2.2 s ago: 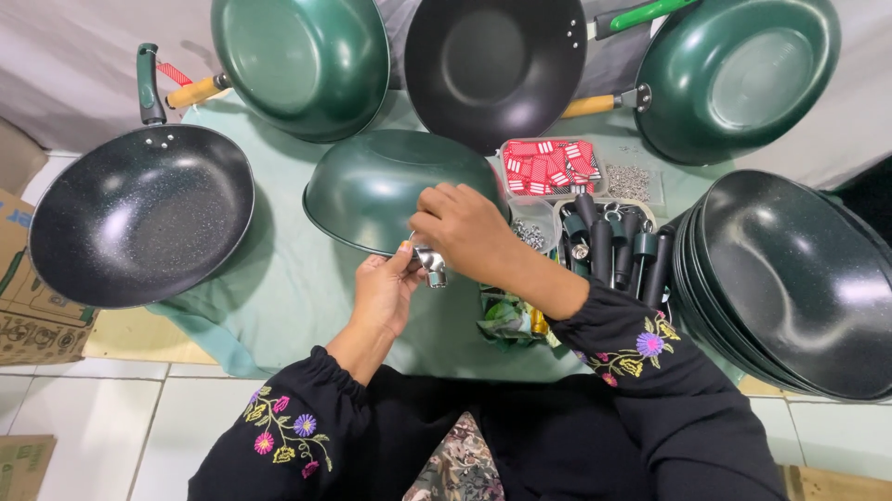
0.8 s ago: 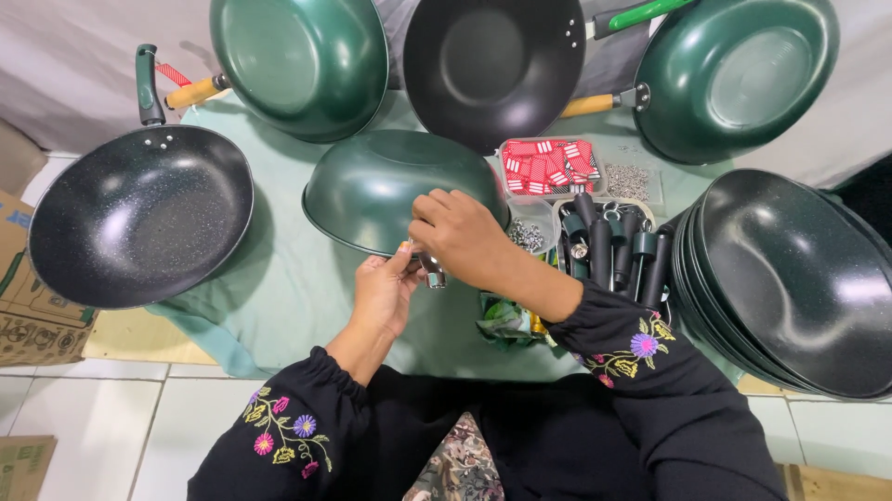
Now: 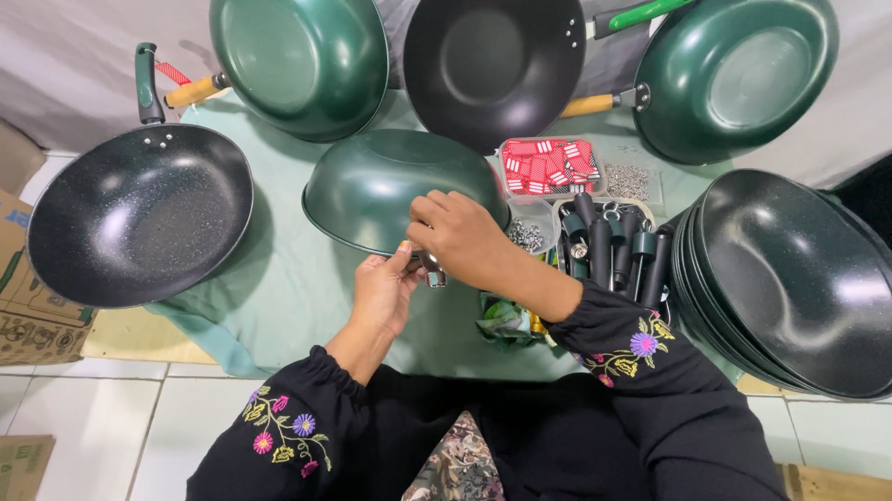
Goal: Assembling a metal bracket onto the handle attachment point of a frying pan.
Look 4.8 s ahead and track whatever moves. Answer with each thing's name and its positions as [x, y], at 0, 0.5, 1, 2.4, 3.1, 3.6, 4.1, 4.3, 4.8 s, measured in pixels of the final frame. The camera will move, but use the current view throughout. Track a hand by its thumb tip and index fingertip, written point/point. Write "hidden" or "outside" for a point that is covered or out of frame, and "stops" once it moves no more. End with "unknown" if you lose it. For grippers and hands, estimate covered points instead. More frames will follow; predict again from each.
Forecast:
right hand: [409, 231]/[424, 237] [418, 223]/[430, 233] [413, 228]/[428, 237] [421, 212]/[433, 225] [410, 231]/[425, 238] [421, 216]/[431, 229] [409, 237]/[425, 240] stops

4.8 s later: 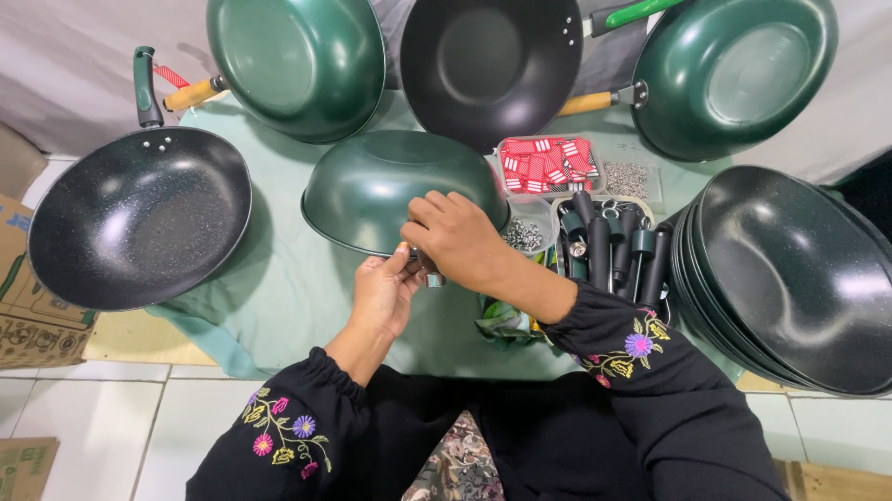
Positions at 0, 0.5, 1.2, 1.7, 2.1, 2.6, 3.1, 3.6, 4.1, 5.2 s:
green wok pan without a handle: [397, 192] [396, 190] [398, 188] [399, 189] [403, 191] [401, 175] [402, 192] [400, 242] [401, 249] [399, 257]
silver metal handle bracket: [432, 273] [427, 248] [424, 242] [429, 241] [435, 240] [450, 221] [511, 213] [510, 247] stops
yellow-handled screwdriver: [535, 326] [535, 326] [535, 326] [535, 326] [535, 326] [535, 326] [535, 326] [535, 326] [535, 326] [522, 342]
left hand: [405, 246]/[404, 250] [405, 241]/[403, 246] [405, 240]/[401, 246] [410, 238]/[406, 243] [416, 238]/[413, 242] [434, 217]/[432, 209] [490, 185]/[484, 194] [489, 250]/[489, 243] [487, 264]/[489, 254] [484, 275]/[489, 281]
right hand: [406, 233]/[422, 238] [433, 192]/[436, 199] [475, 224]/[476, 203] [494, 247]/[478, 199] [493, 246]/[474, 184] [497, 214]/[490, 157] [480, 261]/[483, 222] [457, 305]/[457, 289] [469, 299]/[481, 321] [512, 337]/[500, 324]

